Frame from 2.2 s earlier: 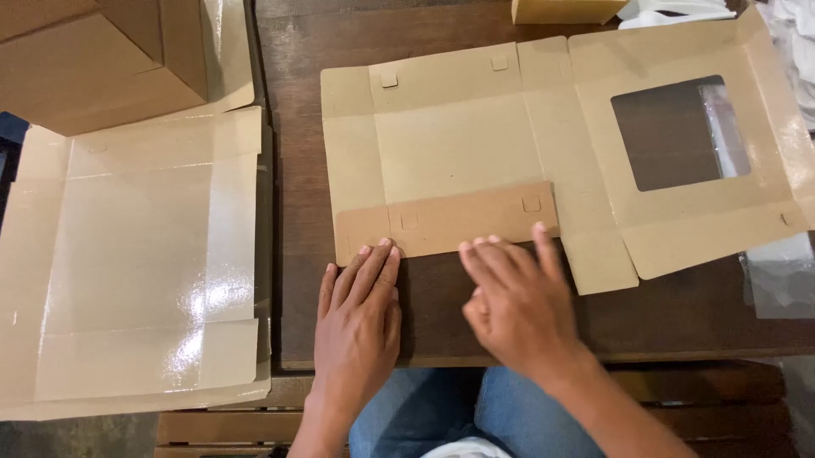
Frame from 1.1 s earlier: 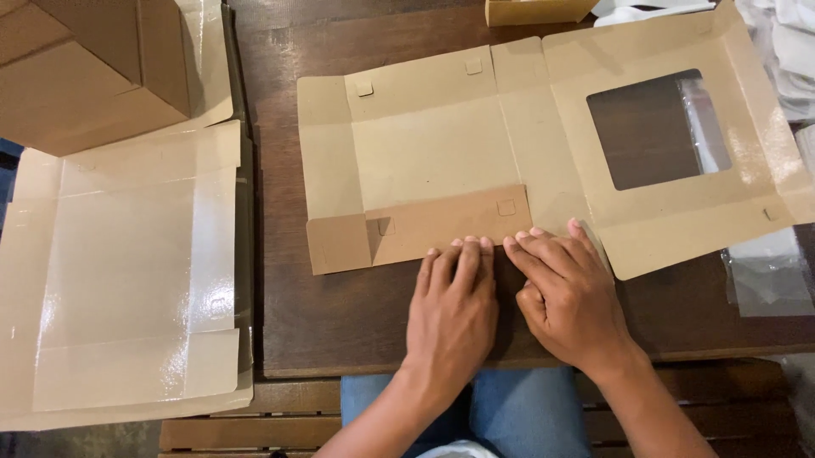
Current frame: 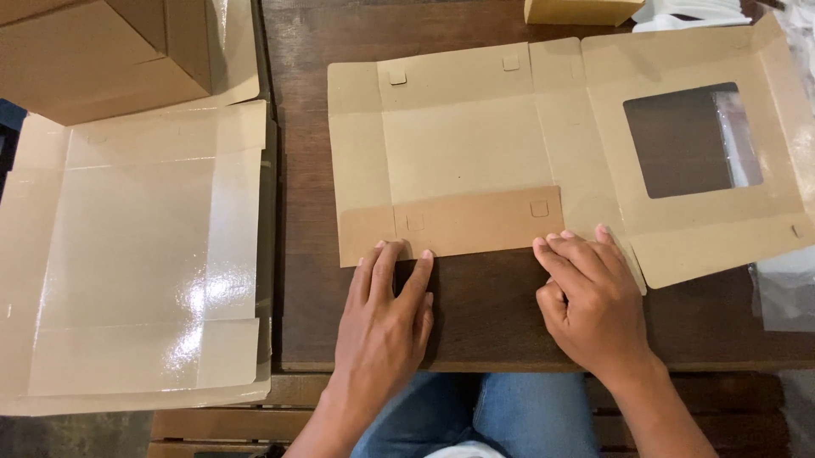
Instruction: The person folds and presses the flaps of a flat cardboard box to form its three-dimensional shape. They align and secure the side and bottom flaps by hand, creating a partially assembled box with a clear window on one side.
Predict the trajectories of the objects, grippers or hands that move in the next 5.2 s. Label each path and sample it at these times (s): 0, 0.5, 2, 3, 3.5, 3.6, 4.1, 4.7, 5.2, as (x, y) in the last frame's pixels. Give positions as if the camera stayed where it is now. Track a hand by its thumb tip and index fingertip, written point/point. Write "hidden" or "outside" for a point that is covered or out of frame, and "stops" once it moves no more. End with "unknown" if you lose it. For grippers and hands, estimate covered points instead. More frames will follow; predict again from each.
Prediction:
left hand: (423, 294)/(427, 255) (385, 282)/(408, 246) (533, 300)/(533, 242) (441, 307)/(433, 254) (404, 296)/(392, 255) (397, 298)/(390, 256) (364, 301)/(379, 255) (374, 301)/(380, 253) (393, 300)/(388, 252)
right hand: (565, 273)/(537, 244) (453, 289)/(432, 256) (562, 278)/(538, 246) (568, 277)/(538, 246) (544, 282)/(523, 248) (529, 284)/(511, 248) (402, 309)/(385, 266) (479, 292)/(456, 257) (568, 276)/(542, 248)

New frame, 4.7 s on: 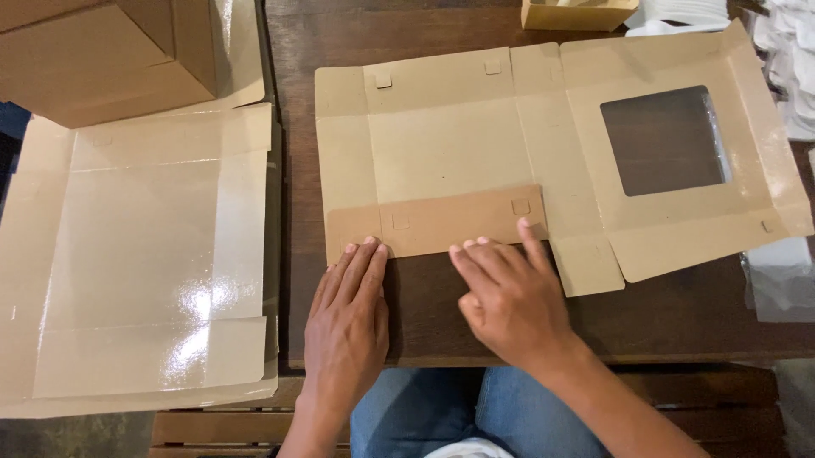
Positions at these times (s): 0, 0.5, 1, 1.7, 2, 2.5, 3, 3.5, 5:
left hand: (376, 294)/(382, 248) (394, 293)/(389, 248) (503, 284)/(489, 236) (507, 293)/(501, 238) (453, 297)/(434, 245) (408, 293)/(394, 247) (395, 290)/(386, 246) (380, 291)/(379, 247) (544, 288)/(535, 236)
right hand: (476, 284)/(454, 252) (560, 268)/(535, 242) (565, 266)/(541, 241) (571, 263)/(545, 239) (571, 264)/(543, 239) (569, 262)/(540, 239) (481, 275)/(464, 251) (420, 283)/(396, 256) (566, 259)/(542, 243)

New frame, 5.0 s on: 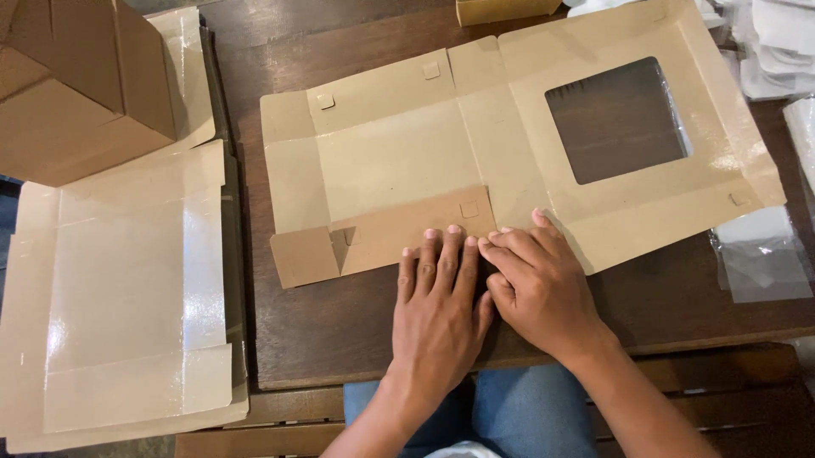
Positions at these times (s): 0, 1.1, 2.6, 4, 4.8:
flat cardboard box with clear window: (493, 160) (475, 160) (490, 161) (485, 161) (473, 171)
left hand: (488, 290)/(473, 238) (340, 308)/(332, 264) (430, 294)/(411, 250) (373, 319)/(343, 269) (316, 299)/(303, 264)
right hand: (507, 259)/(481, 245) (439, 277)/(419, 253) (505, 268)/(474, 244) (497, 266)/(478, 239) (341, 312)/(322, 282)

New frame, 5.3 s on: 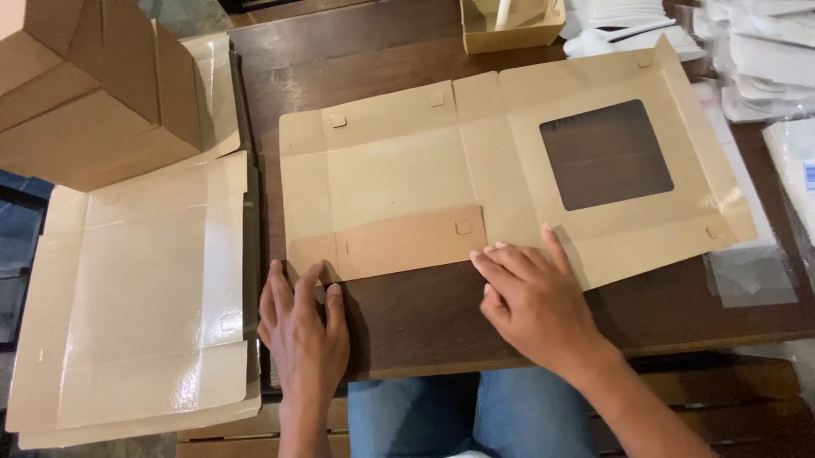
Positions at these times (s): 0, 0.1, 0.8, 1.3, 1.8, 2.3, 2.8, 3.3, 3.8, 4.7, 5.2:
flat cardboard box with clear window: (489, 181) (490, 180) (492, 180) (428, 210) (416, 215) (415, 211) (411, 203) stops
left hand: (333, 289)/(322, 266) (333, 283)/(309, 260) (291, 261)/(259, 227) (212, 286)/(195, 258) (355, 323)/(345, 278) (408, 282)/(403, 281) (404, 277)/(416, 263) (397, 280)/(413, 263) (408, 278)/(414, 258) (402, 269)/(409, 254) (404, 270)/(410, 255)
right hand: (493, 286)/(472, 259) (498, 287)/(477, 259) (494, 296)/(480, 260) (465, 359)/(460, 298) (463, 336)/(460, 300) (451, 272)/(456, 246) (452, 278)/(447, 265) (406, 309)/(399, 292) (453, 302)/(444, 285) (435, 305)/(432, 286) (415, 310)/(410, 288)

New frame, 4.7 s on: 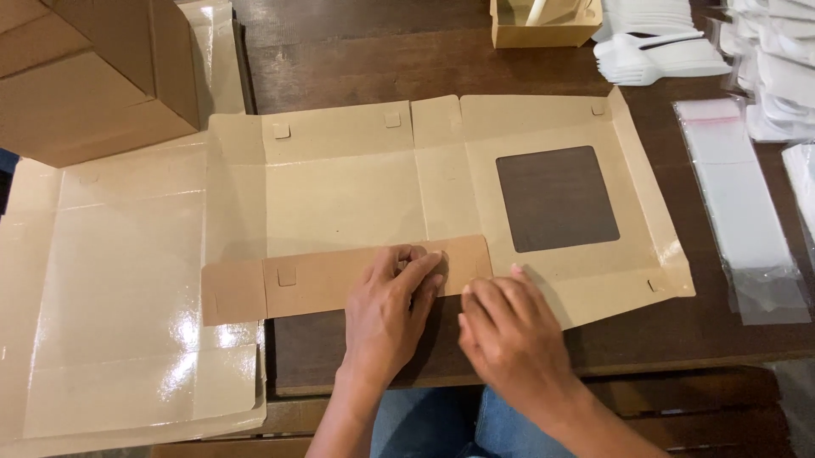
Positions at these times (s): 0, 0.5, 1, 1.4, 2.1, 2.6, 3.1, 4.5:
left hand: (431, 274)/(438, 258) (433, 275)/(440, 259) (454, 286)/(439, 258) (437, 281)/(440, 258) (416, 281)/(435, 255) (443, 284)/(436, 250) (446, 285)/(435, 252) (440, 280)/(437, 256)
right hand: (464, 314)/(463, 293) (445, 319)/(440, 296) (494, 310)/(490, 291) (494, 304)/(489, 295) (430, 326)/(427, 300) (480, 316)/(463, 282) (487, 319)/(478, 291) (475, 316)/(470, 322)

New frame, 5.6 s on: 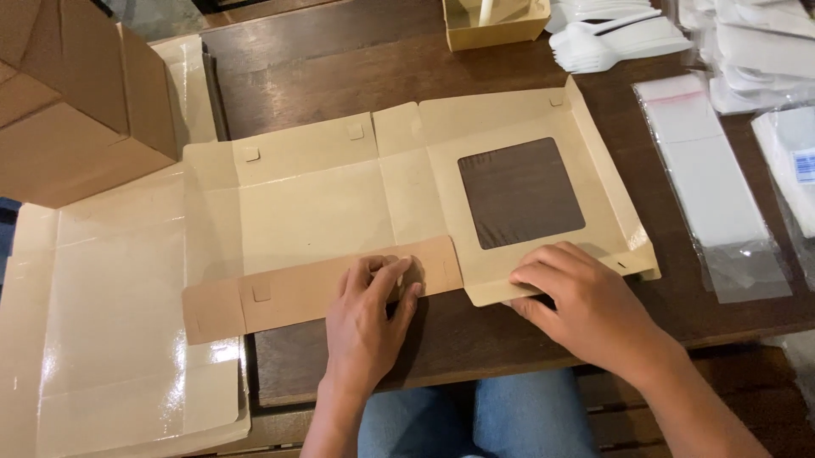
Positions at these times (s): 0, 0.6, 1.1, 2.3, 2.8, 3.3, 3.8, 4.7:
left hand: (412, 286)/(407, 263) (473, 312)/(476, 288) (474, 295)/(475, 283) (465, 277)/(484, 267) (447, 276)/(472, 258) (462, 278)/(465, 257) (466, 279)/(466, 258) (451, 272)/(465, 257)
right hand: (513, 301)/(516, 288) (530, 329)/(522, 282) (603, 285)/(613, 255) (573, 289)/(580, 250) (464, 325)/(477, 271) (491, 321)/(488, 276) (588, 299)/(591, 259) (455, 316)/(458, 286)

